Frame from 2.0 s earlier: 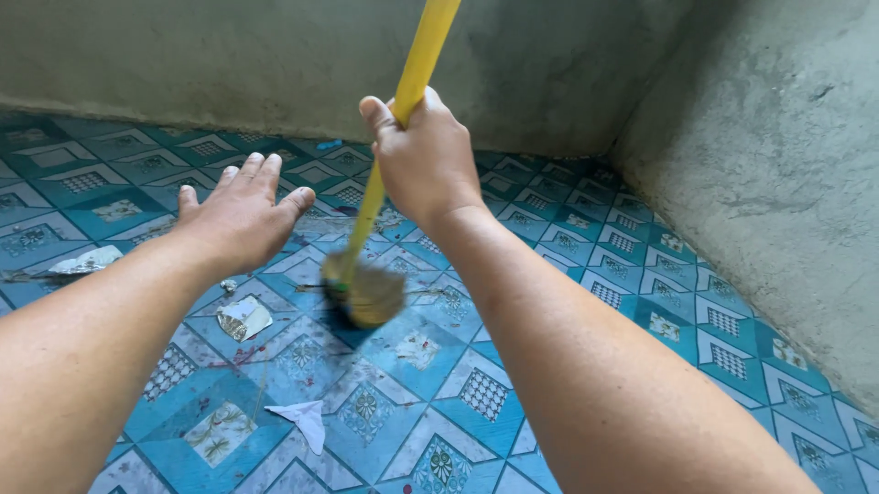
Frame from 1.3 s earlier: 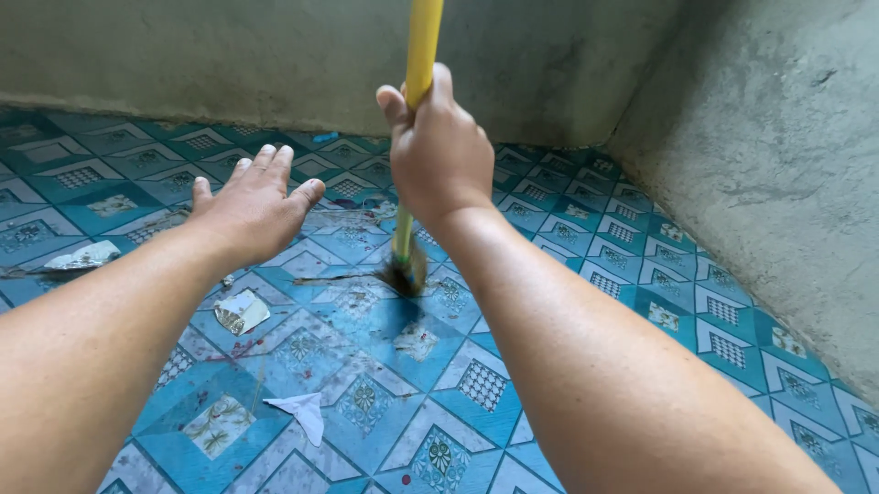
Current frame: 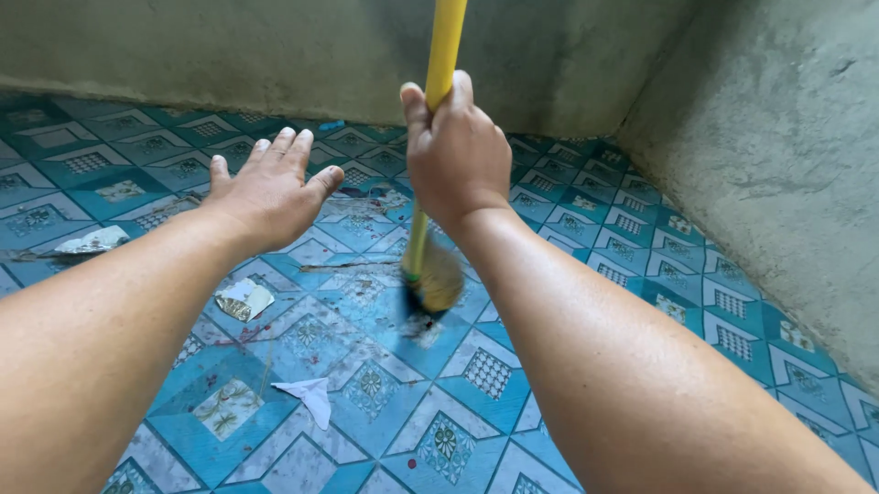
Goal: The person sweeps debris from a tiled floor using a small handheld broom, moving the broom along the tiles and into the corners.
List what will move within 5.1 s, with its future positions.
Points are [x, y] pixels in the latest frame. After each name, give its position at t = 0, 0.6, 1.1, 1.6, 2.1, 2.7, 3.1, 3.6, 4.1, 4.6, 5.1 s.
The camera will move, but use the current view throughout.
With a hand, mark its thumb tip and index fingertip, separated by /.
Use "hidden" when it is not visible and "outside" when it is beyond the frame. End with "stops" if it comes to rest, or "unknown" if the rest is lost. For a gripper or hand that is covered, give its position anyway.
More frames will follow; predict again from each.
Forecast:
yellow-handled broom: [427, 178] [393, 133] [366, 185] [396, 158] [375, 165] [348, 108] [393, 191] [296, 135] [329, 100] [263, 143] [192, 96]
white triangular paper scrap: [309, 397] [309, 397] [309, 397] [309, 397] [309, 397] [309, 397] [309, 397] [203, 383] [207, 371] stops
left hand: [336, 173]/[305, 130] [330, 163]/[299, 126] [325, 165]/[297, 129] [320, 171]/[291, 130] [333, 176]/[300, 131] [308, 164]/[273, 121] [314, 165]/[278, 118] [265, 147]/[229, 114] [251, 173]/[227, 135] [197, 180]/[176, 140] [153, 192]/[130, 145]
right hand: [411, 90]/[438, 98] outside [352, 47]/[386, 61] outside [367, 85]/[386, 101] [371, 3]/[383, 36] [324, 26]/[369, 31] outside/[340, 30] outside [252, 31]/[285, 51] outside

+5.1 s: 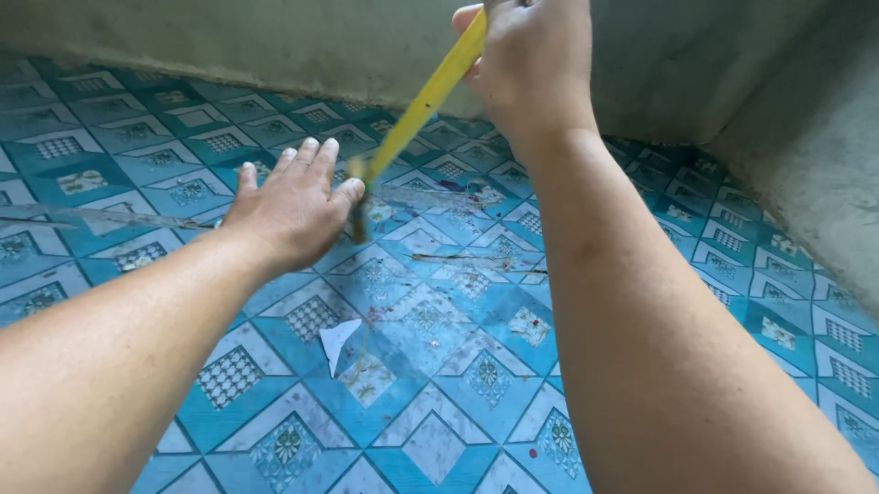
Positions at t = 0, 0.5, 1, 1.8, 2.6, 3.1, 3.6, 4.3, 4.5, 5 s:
yellow-handled broom: [424, 106] [382, 188] [302, 104] [301, 160] [395, 164] [450, 197] [447, 239] [591, 227] [565, 224] [563, 183]
white triangular paper scrap: [336, 340] [336, 340] [336, 340] [336, 340] [336, 340] [281, 349] [287, 362] [304, 395] stops
left hand: [355, 185]/[328, 140] [315, 197]/[287, 150] [251, 184]/[228, 135] [245, 187]/[237, 141] [285, 171]/[269, 117] [365, 193]/[348, 140] [383, 218]/[356, 165] [422, 257]/[398, 204] [426, 255]/[401, 202] [423, 246]/[396, 193]
right hand: outside [356, 71]/[382, 66] outside [307, 61]/[331, 71] [350, 4]/[388, 5] [540, 64]/[537, 73] [463, 178]/[464, 201] [569, 201]/[579, 207] [554, 183]/[560, 195] [607, 40]/[635, 49]

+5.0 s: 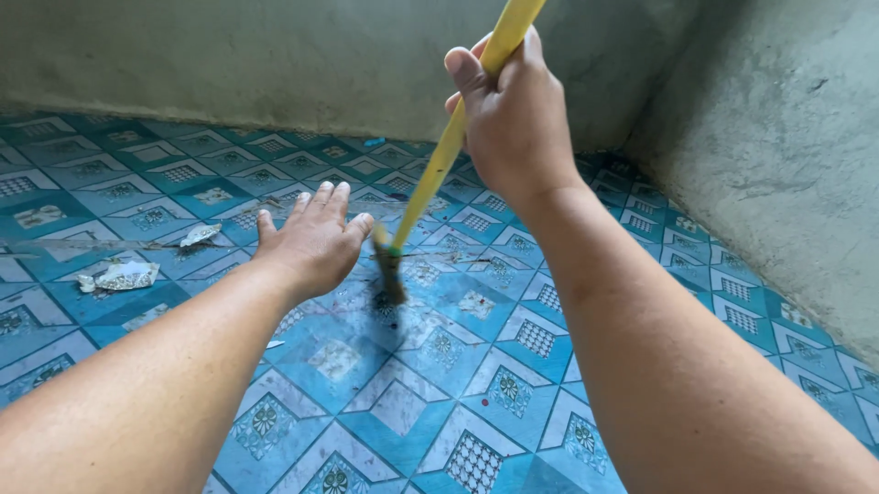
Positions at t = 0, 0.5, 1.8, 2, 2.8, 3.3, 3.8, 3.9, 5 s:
yellow-handled broom: [448, 147] [467, 216] [459, 171] [469, 142] [456, 180] [514, 169] [442, 196] [448, 167] [438, 173]
left hand: [364, 218]/[340, 182] [366, 220]/[344, 188] [370, 200]/[340, 173] [373, 199]/[344, 171] [390, 202]/[361, 174] [407, 211]/[384, 185] [394, 202]/[369, 175] [386, 192]/[362, 164] [378, 224]/[350, 186]
right hand: [453, 50]/[477, 56] [458, 117]/[477, 130] [498, 106]/[493, 120] [533, 77]/[530, 84] [478, 146]/[473, 150] [487, 168]/[500, 164] [469, 109]/[476, 128] [486, 104]/[473, 126] [469, 90]/[471, 95]

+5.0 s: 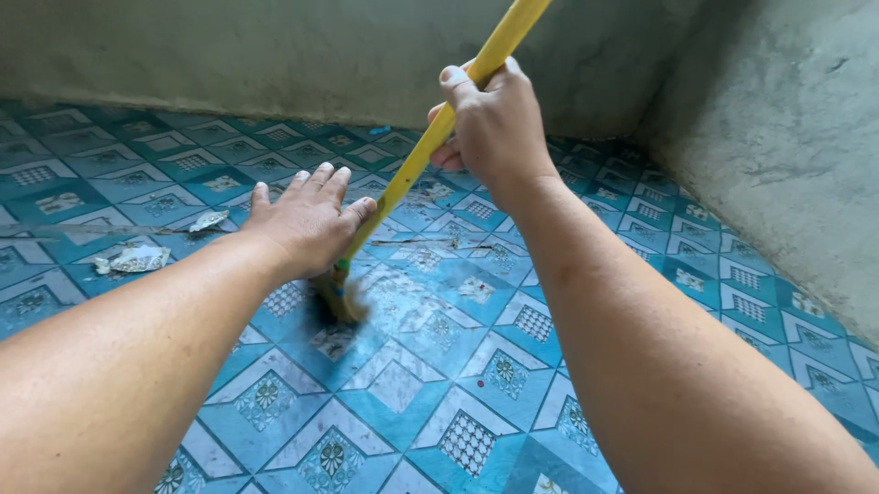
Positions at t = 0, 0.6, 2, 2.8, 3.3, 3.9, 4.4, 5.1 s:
yellow-handled broom: [423, 151] [415, 182] [324, 132] [405, 141] [402, 151] [528, 233] [451, 276] [434, 329]
left hand: [369, 203]/[343, 168] [336, 199]/[309, 163] [286, 152]/[280, 122] [316, 156]/[319, 127] [336, 171]/[342, 138] [354, 209]/[359, 165] [345, 236]/[347, 179] [287, 246]/[293, 182]
right hand: [450, 67]/[455, 73] [391, 97]/[416, 86] [328, 67]/[347, 80] [384, 118]/[407, 123] [414, 101]/[424, 116] [532, 186]/[547, 183] [510, 220]/[512, 224] [440, 210]/[464, 206]

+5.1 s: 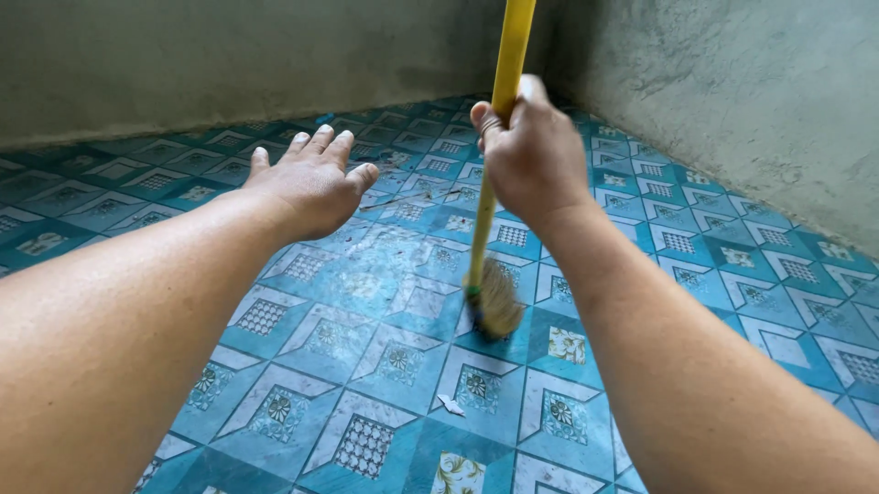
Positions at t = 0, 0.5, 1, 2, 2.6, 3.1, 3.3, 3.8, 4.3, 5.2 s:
yellow-handled broom: [490, 185] [423, 139] [445, 186] [421, 189] [315, 168] [417, 175] [393, 177] [329, 164] [352, 174] [239, 169]
left hand: [371, 166]/[348, 131] [355, 179]/[331, 145] [322, 200]/[302, 161] [279, 197]/[262, 165] [258, 192]/[241, 168] [236, 199]/[215, 177] [241, 206]/[221, 179] [219, 195]/[201, 174] [196, 214]/[176, 192] [149, 220]/[124, 195]
right hand: [483, 104]/[493, 101] [458, 73]/[452, 85] [421, 115]/[436, 118] [372, 49]/[385, 56] [393, 50]/[379, 66] [385, 80]/[416, 103] [370, 97]/[391, 125] [375, 83]/[367, 108] [336, 120]/[345, 131] [232, 66]/[239, 76]

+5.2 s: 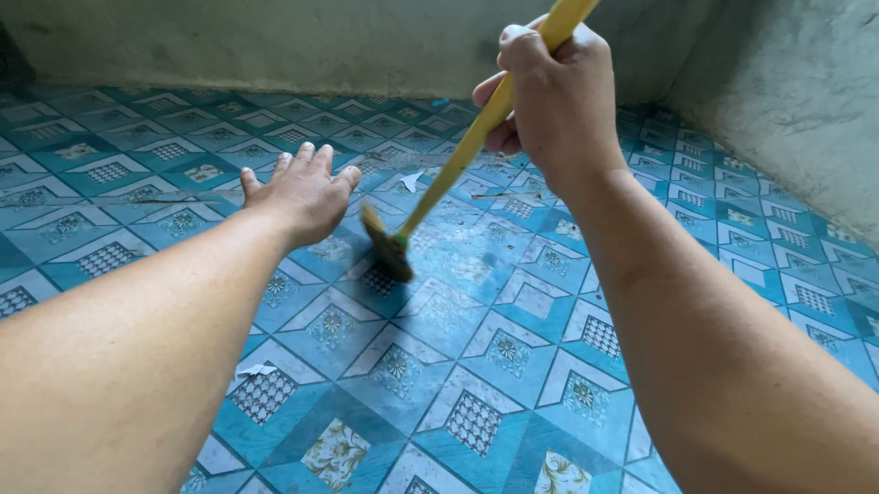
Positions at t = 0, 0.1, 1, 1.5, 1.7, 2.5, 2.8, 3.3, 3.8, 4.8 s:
yellow-handled broom: [474, 137] [476, 153] [461, 149] [418, 179] [456, 155] [437, 188] [369, 172] [433, 132] [334, 170] [342, 162]
small white paper scrap: [257, 369] [257, 369] [257, 369] [257, 369] [257, 369] [257, 369] [198, 347] hidden hidden hidden
left hand: [350, 170]/[324, 144] [348, 171]/[324, 145] [345, 169]/[320, 141] [330, 172]/[303, 144] [325, 179]/[295, 146] [338, 178]/[309, 150] [285, 169]/[255, 136] [223, 180]/[200, 143] [217, 191]/[197, 155] [222, 180]/[200, 146]
right hand: [514, 40]/[504, 51] [493, 57]/[487, 78] [493, 30]/[483, 64] [446, 118]/[436, 136] [493, 95]/[481, 104] [450, 102]/[441, 128] [397, 116]/[382, 130] [437, 69]/[430, 110] [331, 121]/[342, 125] [313, 102]/[339, 139]

